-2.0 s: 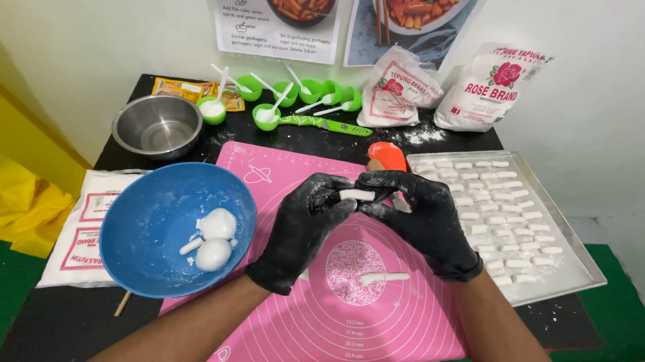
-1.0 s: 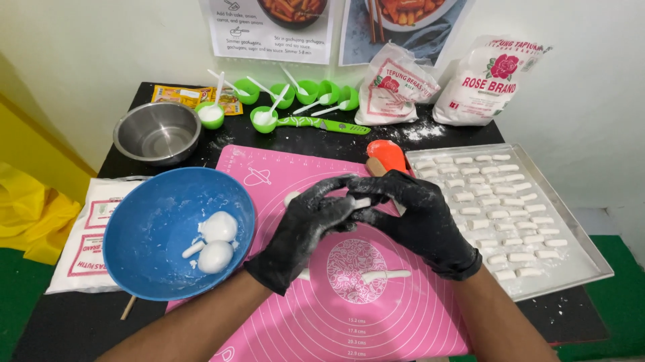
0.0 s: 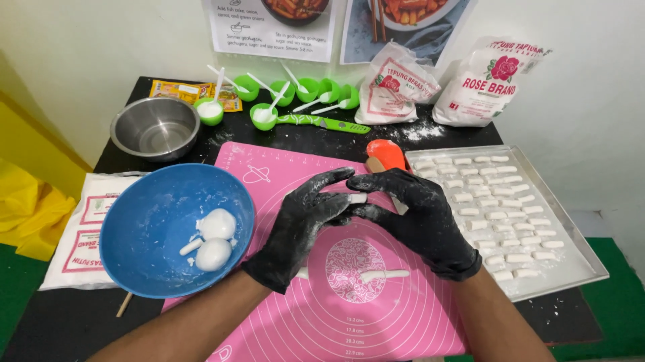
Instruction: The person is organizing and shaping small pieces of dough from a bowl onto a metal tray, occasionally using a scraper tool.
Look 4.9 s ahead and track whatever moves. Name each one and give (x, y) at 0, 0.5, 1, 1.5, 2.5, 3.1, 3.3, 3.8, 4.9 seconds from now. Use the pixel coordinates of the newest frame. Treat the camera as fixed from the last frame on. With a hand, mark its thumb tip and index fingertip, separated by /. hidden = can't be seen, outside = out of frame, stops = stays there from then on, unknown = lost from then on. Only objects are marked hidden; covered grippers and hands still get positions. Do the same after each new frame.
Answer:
small white dough stick: (357, 198) (357, 199) (363, 196) (412, 213) (582, 255) (576, 257) (560, 258) (555, 257) (562, 261)
wooden-handled metal scraper: (387, 181) (387, 181) (387, 181) (387, 181) (387, 181) (387, 181) (387, 181) (387, 181) (380, 198)
left hand: (345, 195)/(346, 170) (348, 200)/(348, 174) (335, 185)/(347, 168) (351, 202)/(362, 178) (350, 202)/(360, 186) (352, 207)/(361, 185) (352, 208)/(363, 187) (352, 209)/(363, 188) (343, 228)/(355, 208)
right hand: (353, 210)/(357, 183) (355, 208)/(359, 186) (360, 204)/(362, 184) (402, 223)/(403, 205) (586, 262)/(579, 251) (584, 264)/(573, 251) (581, 261)/(570, 250) (583, 259)/(572, 251) (394, 204)/(396, 174)

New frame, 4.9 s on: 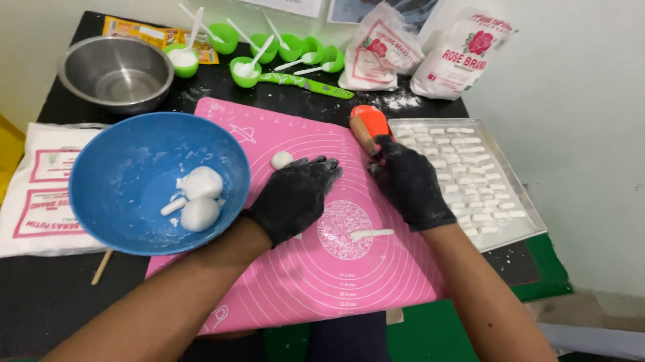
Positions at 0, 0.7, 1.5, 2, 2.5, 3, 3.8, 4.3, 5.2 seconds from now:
wooden-handled metal scraper: (375, 153) (383, 140) (369, 174) (368, 179) (367, 183) (369, 188) (375, 212) (385, 150) (378, 147)
small white dough stick: (363, 234) (363, 234) (363, 234) (363, 234) (363, 234) (362, 244) (374, 269) (358, 197) (346, 190)
left hand: (328, 189)/(339, 169) (337, 199)/(345, 186) (347, 209)/(352, 188) (345, 213)/(354, 189) (344, 216)/(352, 189) (344, 217)/(351, 189) (340, 215)/(348, 190) (336, 204)/(346, 177) (314, 193)/(327, 171)
right hand: (375, 166)/(377, 138) (375, 153)/(384, 136) (360, 186)/(359, 174) (361, 188)/(363, 181) (361, 196)/(360, 187) (362, 200)/(360, 194) (371, 228)/(363, 217) (373, 161)/(377, 155) (368, 155)/(369, 147)

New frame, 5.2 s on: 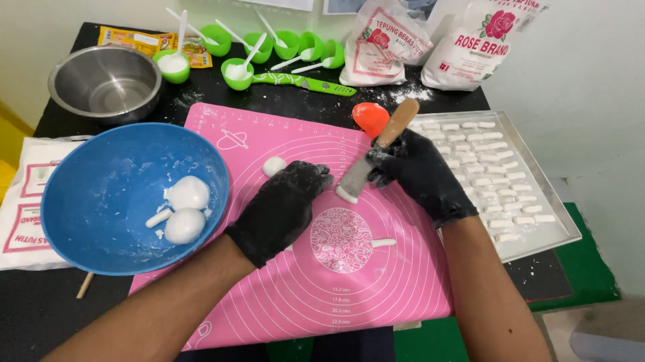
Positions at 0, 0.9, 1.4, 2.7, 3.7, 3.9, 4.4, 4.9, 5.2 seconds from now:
wooden-handled metal scraper: (377, 150) (363, 148) (362, 144) (372, 179) (390, 148) (378, 157) (395, 143) (386, 144) (388, 142)
small white dough stick: (347, 195) (330, 190) (327, 186) (360, 237) (356, 208) (347, 214) (335, 188) (320, 157) (329, 173)
left hand: (314, 198)/(327, 174) (303, 189)/(317, 166) (307, 178)/(314, 163) (335, 210)/(347, 188) (357, 193)/(360, 176) (352, 205)/(352, 202) (349, 202)/(348, 197) (329, 157)/(331, 140) (339, 174)/(341, 165)
right hand: (370, 157)/(372, 148) (352, 157)/(357, 142) (349, 151)/(353, 137) (367, 198)/(362, 187) (377, 162)/(380, 152) (363, 170)/(370, 161) (381, 156)/(390, 136) (380, 156)/(385, 143) (382, 153)/(388, 136)

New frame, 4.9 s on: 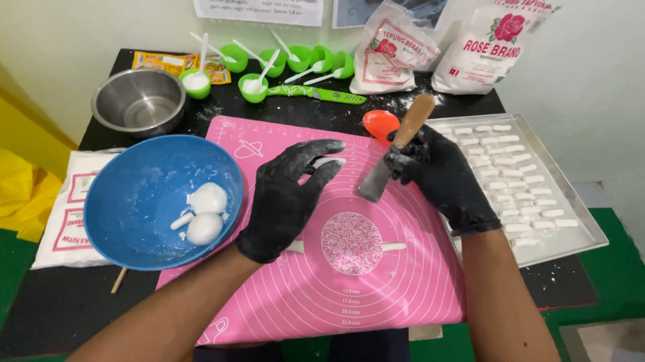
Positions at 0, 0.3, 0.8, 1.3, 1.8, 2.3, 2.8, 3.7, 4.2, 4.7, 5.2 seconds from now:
wooden-handled metal scraper: (396, 149) (398, 147) (383, 166) (403, 172) (416, 146) (395, 154) (398, 151) (420, 142) (408, 148) (415, 138) (384, 158)
small white dough stick: (329, 162) (338, 177) (341, 185) (348, 190) (350, 190) (358, 206) (357, 204) (340, 196) (339, 191) (355, 191) (343, 164)
left hand: (336, 162)/(339, 146) (347, 178)/(349, 169) (349, 186)/(353, 178) (354, 192)/(359, 187) (358, 192)/(362, 185) (364, 208)/(364, 198) (363, 207)/(362, 194) (345, 200)/(345, 195) (347, 194)/(348, 184) (357, 192)/(361, 176) (336, 166)/(349, 151)
right hand: (390, 160)/(395, 148) (392, 158)/(398, 141) (383, 177)/(382, 161) (400, 184)/(397, 172) (406, 154)/(409, 138) (388, 169)/(395, 146) (389, 163)/(398, 140) (414, 149)/(418, 145) (402, 156)/(407, 150) (406, 148)/(411, 124) (387, 166)/(389, 140)

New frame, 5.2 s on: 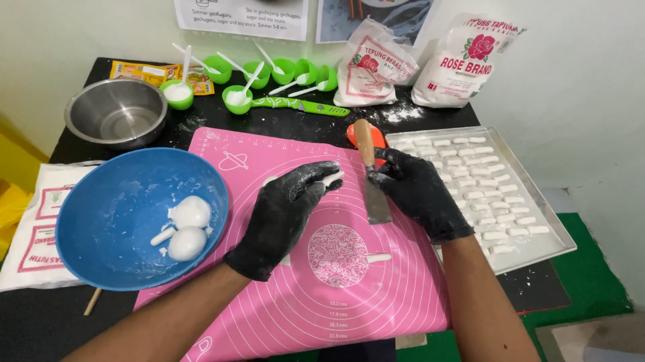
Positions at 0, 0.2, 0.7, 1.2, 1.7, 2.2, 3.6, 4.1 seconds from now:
small white dough stick: (332, 178) (329, 178) (329, 179) (339, 183) (336, 187) (335, 191) (346, 190) (324, 184)
left hand: (325, 180)/(337, 165) (324, 175)/(335, 164) (321, 179)/(331, 166) (330, 183)/(335, 164) (336, 186)/(339, 172) (343, 192)/(342, 178) (339, 188)/(344, 182) (331, 185)/(328, 178)
right hand: (373, 178)/(374, 154) (377, 179)/(377, 156) (373, 185)/(371, 169) (352, 186)/(351, 176) (346, 195)/(350, 185) (348, 197)/(352, 187) (348, 197)/(353, 179) (357, 231)/(357, 221)

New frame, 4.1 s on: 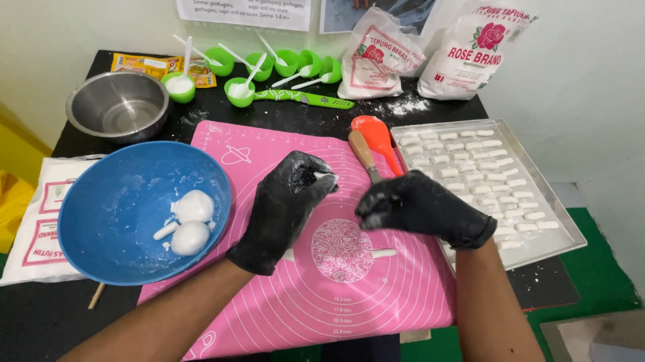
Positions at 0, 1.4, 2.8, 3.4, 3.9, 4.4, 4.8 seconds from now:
wooden-handled metal scraper: (373, 170) (381, 182) (379, 203) (379, 229) (405, 164) (406, 149) (384, 178)
small white dough stick: (326, 177) (339, 213) (343, 220) hidden hidden (350, 218) hidden
small white dough stick: (384, 253) (384, 253) (383, 259) (395, 282) (348, 206) (362, 238) (360, 237)
left hand: (333, 179)/(329, 171) (348, 221)/(349, 203) (345, 233)/(348, 210) (346, 231)/(350, 212) (356, 212)/(359, 200) (359, 234)/(362, 216) (361, 245)/(367, 230)
right hand: (359, 225)/(359, 215) (370, 197)/(366, 165) (378, 217)/(369, 197) (375, 249)/(373, 230) (397, 173)/(395, 155) (392, 155)/(396, 141) (381, 183)/(387, 164)

